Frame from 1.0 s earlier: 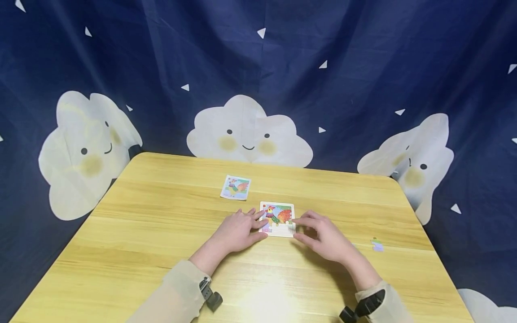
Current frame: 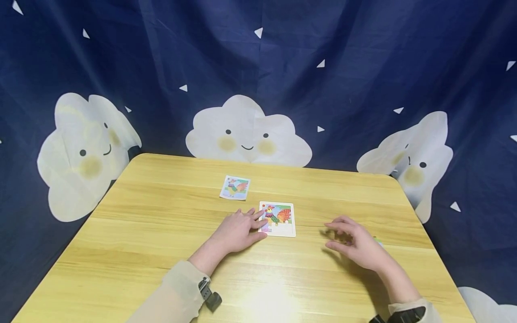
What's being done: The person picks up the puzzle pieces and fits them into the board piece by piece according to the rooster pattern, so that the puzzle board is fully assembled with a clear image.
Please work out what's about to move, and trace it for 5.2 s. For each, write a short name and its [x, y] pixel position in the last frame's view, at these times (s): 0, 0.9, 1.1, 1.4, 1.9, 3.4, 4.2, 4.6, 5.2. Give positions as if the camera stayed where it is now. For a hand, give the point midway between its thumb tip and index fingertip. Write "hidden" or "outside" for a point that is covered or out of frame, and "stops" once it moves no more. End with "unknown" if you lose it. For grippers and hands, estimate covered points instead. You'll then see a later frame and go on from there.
yellow and purple puzzle piece: [347, 245] [347, 245] [348, 246] [348, 247] [348, 247] [329, 233] [301, 228] [286, 227] [276, 227]
right hand: [325, 236] [342, 246] [344, 248] [344, 251] [345, 250] [327, 235] [297, 230] [283, 229] [272, 229]

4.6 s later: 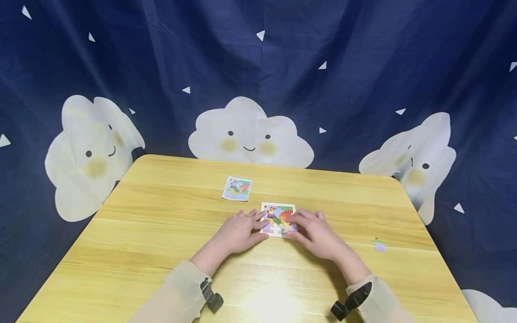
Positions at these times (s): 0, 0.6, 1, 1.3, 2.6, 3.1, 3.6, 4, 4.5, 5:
yellow and purple puzzle piece: [288, 228] [278, 227] stops
right hand: [284, 230] [273, 230] [273, 229] [273, 230] [279, 231] [280, 232] [280, 232] [288, 232] [304, 234] [330, 233]

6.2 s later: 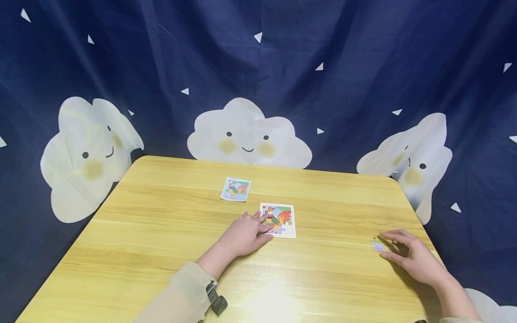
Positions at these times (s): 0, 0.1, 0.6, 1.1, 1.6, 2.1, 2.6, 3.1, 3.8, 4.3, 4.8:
green and purple puzzle piece: [378, 246] [378, 246] [377, 245] [377, 245] [375, 246] [370, 244] [356, 237] [330, 232] [308, 229] [295, 229] [288, 228]
right hand: [380, 246] [379, 246] [373, 244] [374, 246] [372, 246] [368, 246] [354, 238] [329, 231] [306, 229] [293, 230] [286, 229]

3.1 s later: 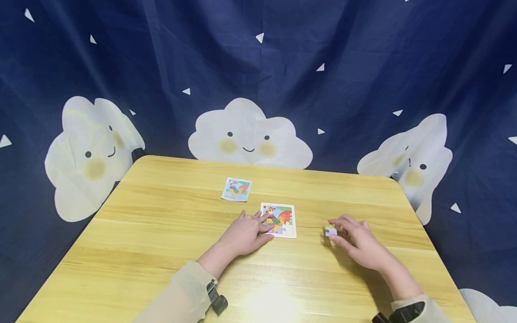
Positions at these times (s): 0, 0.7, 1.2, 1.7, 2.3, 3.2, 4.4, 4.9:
green and purple puzzle piece: [331, 231] [309, 229] [295, 229] [289, 228] stops
right hand: [330, 231] [307, 229] [294, 230] [287, 229] stops

